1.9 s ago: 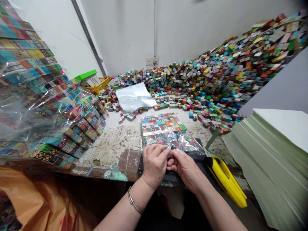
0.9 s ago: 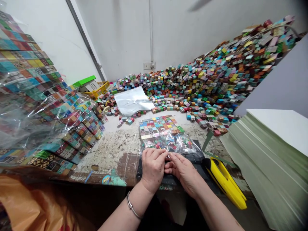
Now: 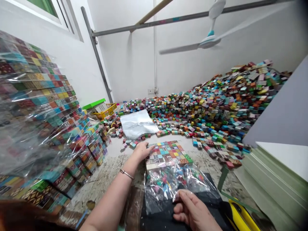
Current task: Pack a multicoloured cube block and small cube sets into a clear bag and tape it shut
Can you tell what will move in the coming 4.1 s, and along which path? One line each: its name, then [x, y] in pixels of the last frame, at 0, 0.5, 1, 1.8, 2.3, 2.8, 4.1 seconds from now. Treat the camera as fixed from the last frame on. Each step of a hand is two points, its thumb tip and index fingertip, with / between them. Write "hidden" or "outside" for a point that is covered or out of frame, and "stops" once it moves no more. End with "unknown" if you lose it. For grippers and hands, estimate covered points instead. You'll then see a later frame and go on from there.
clear bag of multicoloured cubes: [172, 170] [167, 173] [136, 205] [133, 203] [135, 205] [136, 206] [135, 203]
left hand: [155, 146]/[150, 145] [147, 148]/[142, 153] [100, 193]/[97, 208] outside/[168, 211] outside/[169, 222] outside/[165, 222] outside/[163, 223]
right hand: [178, 189]/[176, 197] [175, 184]/[175, 191] [160, 207]/[163, 223] [167, 212]/[168, 225] [171, 214]/[168, 223] [170, 221]/[166, 224] [165, 215]/[163, 226]

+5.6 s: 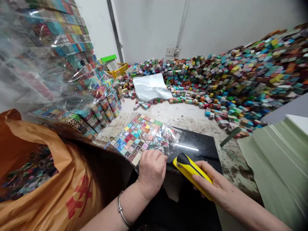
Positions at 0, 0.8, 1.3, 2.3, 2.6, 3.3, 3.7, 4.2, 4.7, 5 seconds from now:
clear bag of multicoloured cubes: [146, 141] [145, 139] [142, 141] [143, 140] [144, 139] [154, 135] [161, 133] [166, 131] [164, 129] [162, 129]
yellow and black stapler: [195, 175] [187, 164] [182, 160] [179, 162] [177, 159] [177, 157] [176, 158] stops
left hand: [165, 157]/[166, 161] [164, 159]/[166, 162] [167, 159]/[166, 162] [166, 160]/[167, 164] [166, 160]/[168, 163] [191, 141]/[190, 136] [189, 139]/[192, 138] [185, 140]/[189, 141] [186, 139]/[190, 140] [186, 140]/[192, 141]
right hand: [192, 173]/[189, 172] [184, 163]/[184, 161] [178, 157]/[183, 161] [171, 155]/[175, 160] [171, 162]/[178, 160] [173, 160]/[173, 147] [170, 160]/[172, 145] [173, 162]/[174, 157] [172, 159]/[171, 156] [176, 158]/[173, 156]

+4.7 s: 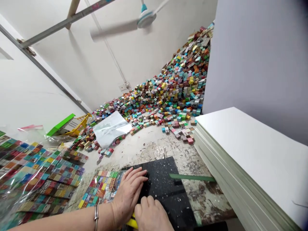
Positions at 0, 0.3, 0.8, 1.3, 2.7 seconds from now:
clear bag of multicoloured cubes: [108, 191] [105, 192] [106, 194] [110, 190] outside
yellow and black stapler: [133, 222] [133, 222] hidden hidden [175, 186]
left hand: [140, 183]/[147, 180] [140, 184]/[148, 180] [141, 180]/[145, 174] [142, 182]/[147, 176] outside/[89, 225]
right hand: [138, 219]/[138, 213] [141, 214]/[139, 211] [140, 205]/[140, 208] [133, 213]/[133, 213] [169, 189]/[178, 179]

